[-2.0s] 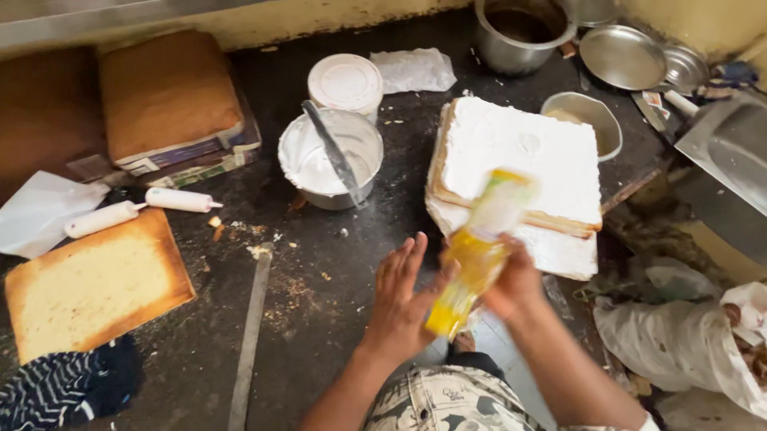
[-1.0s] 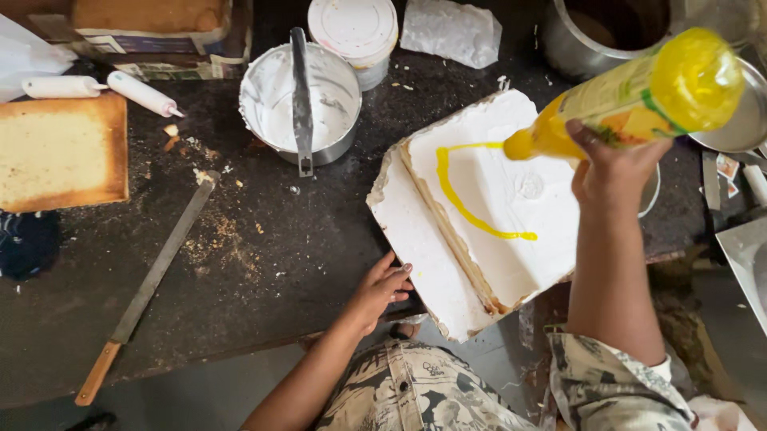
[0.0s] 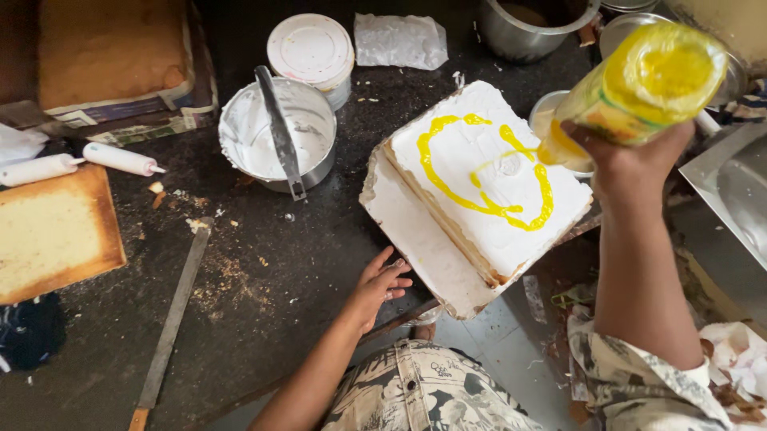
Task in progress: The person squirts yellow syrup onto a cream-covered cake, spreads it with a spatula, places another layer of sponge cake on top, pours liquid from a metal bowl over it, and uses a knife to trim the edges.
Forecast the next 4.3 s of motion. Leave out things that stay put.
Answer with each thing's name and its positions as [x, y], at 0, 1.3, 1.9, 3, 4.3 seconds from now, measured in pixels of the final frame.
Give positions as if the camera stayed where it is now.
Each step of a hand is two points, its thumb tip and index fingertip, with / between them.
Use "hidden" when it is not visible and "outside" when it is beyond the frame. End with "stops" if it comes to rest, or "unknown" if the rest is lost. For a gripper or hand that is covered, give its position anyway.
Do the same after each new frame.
yellow syrup bottle: [629, 96] [624, 180] [5, 396] [75, 364] [75, 364]
cream-covered cake on a white board: [482, 189] [473, 185] [473, 185] [473, 185] [475, 171]
metal icing spatula: [280, 132] [280, 132] [280, 132] [554, 226] [488, 198]
left hand: [400, 265]/[391, 250] [363, 278]/[360, 262] [107, 327]/[80, 321] [382, 249]/[365, 230] [389, 246]/[399, 240]
right hand: [568, 130]/[622, 85] [552, 207]/[599, 167] [276, 216]/[287, 202] [561, 275]/[569, 257] [513, 245]/[507, 224]

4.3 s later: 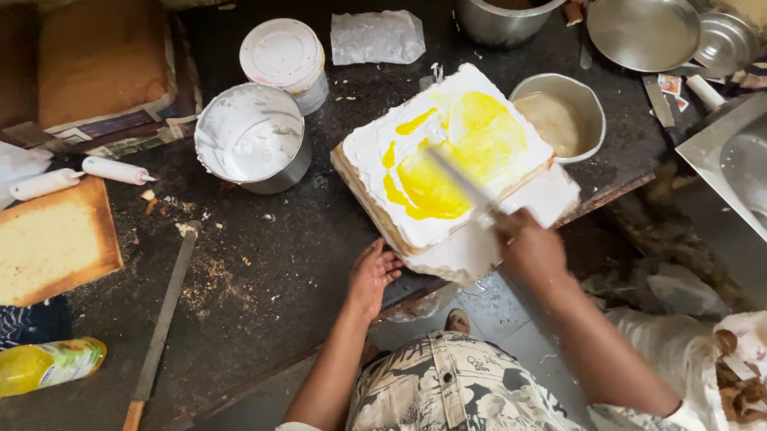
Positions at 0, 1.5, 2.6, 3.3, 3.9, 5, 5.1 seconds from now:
cream-covered cake on a white board: [449, 165] [435, 161] [437, 178] [436, 179] [447, 178] [450, 170] [449, 170]
metal icing spatula: [470, 192] [475, 218] [507, 192] [489, 214] [550, 228] [506, 190] [481, 188]
left hand: [376, 246]/[388, 240] [431, 289]/[437, 264] [379, 277]/[393, 274] [422, 290]/[430, 273] [356, 275]/[376, 273] [360, 254]/[377, 247] [369, 251]/[383, 246]
right hand: [497, 238]/[490, 217] [498, 264]/[496, 236] [513, 241]/[516, 219] [502, 271]/[501, 251] [555, 273]/[566, 248] [520, 232]/[527, 213] [500, 230]/[505, 211]

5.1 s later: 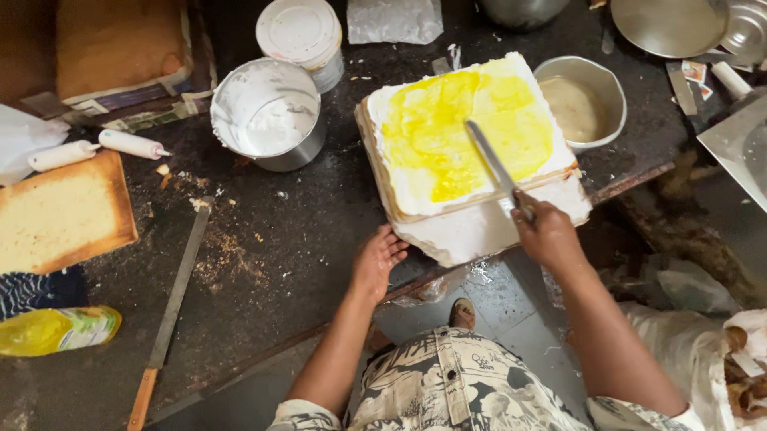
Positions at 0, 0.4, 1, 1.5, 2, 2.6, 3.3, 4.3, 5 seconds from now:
cream-covered cake on a white board: [467, 150] [473, 141] [465, 146] [458, 145] [450, 149] [453, 156] [460, 161] [458, 158] [468, 161]
metal icing spatula: [499, 170] [448, 192] [532, 204] [509, 190] [546, 173] [552, 191] [461, 209] [559, 217] [517, 209]
left hand: [381, 230]/[395, 226] [423, 246]/[434, 241] [394, 242]/[407, 235] [412, 254]/[420, 253] [468, 275]/[474, 272] [364, 240]/[383, 237] [414, 262]/[431, 266] [352, 245]/[373, 243] [400, 259]/[407, 261]
right hand: [516, 213]/[521, 194] [476, 232]/[477, 209] [541, 251]/[550, 225] [521, 237]/[529, 219] [550, 222]/[562, 199] [559, 237]/[570, 216] [489, 258]/[492, 236] [567, 266]/[579, 240] [544, 257]/[550, 236]

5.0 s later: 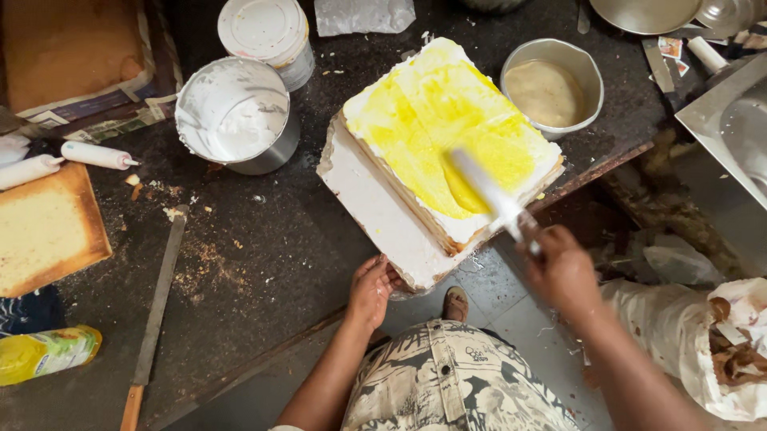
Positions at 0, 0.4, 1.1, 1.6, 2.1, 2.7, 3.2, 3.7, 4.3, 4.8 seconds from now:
cream-covered cake on a white board: [443, 153] [436, 153] [442, 155] [434, 150] [441, 141] [442, 142] [444, 142] [439, 142] [436, 139] [431, 143]
metal icing spatula: [495, 200] [543, 175] [471, 208] [539, 178] [555, 187] [493, 150] [498, 149] [469, 169] [509, 189] [446, 214]
left hand: [382, 258]/[389, 259] [369, 253]/[376, 252] [376, 257]/[383, 256] [414, 271]/[422, 270] [342, 232]/[366, 228] [391, 247]/[403, 243] [394, 247]/[395, 231] [400, 250]/[403, 236] [417, 254]/[423, 246] [402, 258]/[419, 258]
right hand: [524, 246]/[529, 225] [559, 220]/[565, 198] [498, 254]/[499, 230] [548, 227]/[560, 203] [552, 241]/[566, 219] [511, 195]/[512, 171] [514, 200]/[511, 179] [494, 222]/[491, 197] [527, 236]/[536, 210] [476, 259]/[474, 238]

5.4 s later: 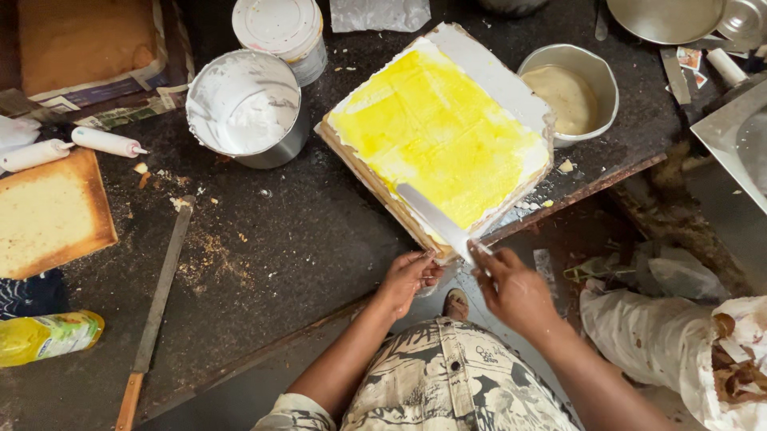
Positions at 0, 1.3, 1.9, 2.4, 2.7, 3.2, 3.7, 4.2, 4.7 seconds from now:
metal icing spatula: [443, 227] [445, 147] [418, 121] [449, 129] [469, 132] [432, 204] [434, 227] [465, 212] [524, 189]
left hand: [429, 254]/[437, 260] [357, 231]/[377, 228] [367, 235]/[379, 232] [366, 236]/[376, 232] [364, 236]/[373, 231] [363, 236]/[370, 230] [369, 242]/[371, 229] stops
right hand: [485, 267]/[478, 247] [472, 189]/[476, 162] [444, 159]/[445, 139] [470, 171]/[472, 152] [487, 176]/[488, 157] [484, 225]/[485, 215] [495, 250]/[490, 238] [507, 251]/[512, 235] [544, 243]/[546, 226]

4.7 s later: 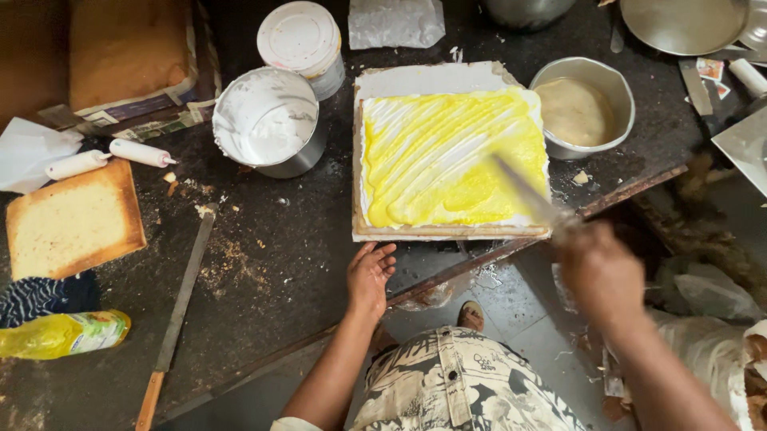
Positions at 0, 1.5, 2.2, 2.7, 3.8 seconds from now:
cream-covered cake on a white board: [452, 156] [440, 144] stops
metal icing spatula: [533, 200] [587, 217] [502, 182] [371, 226] [284, 228]
left hand: [378, 252]/[377, 238] [411, 262]/[417, 252] [450, 272]/[452, 279] [350, 295]/[354, 301] [319, 266]/[287, 263]
right hand: [553, 255]/[556, 238] [593, 283]/[607, 253] [500, 185]/[502, 182] [516, 141]/[506, 130] [488, 175]/[486, 151]

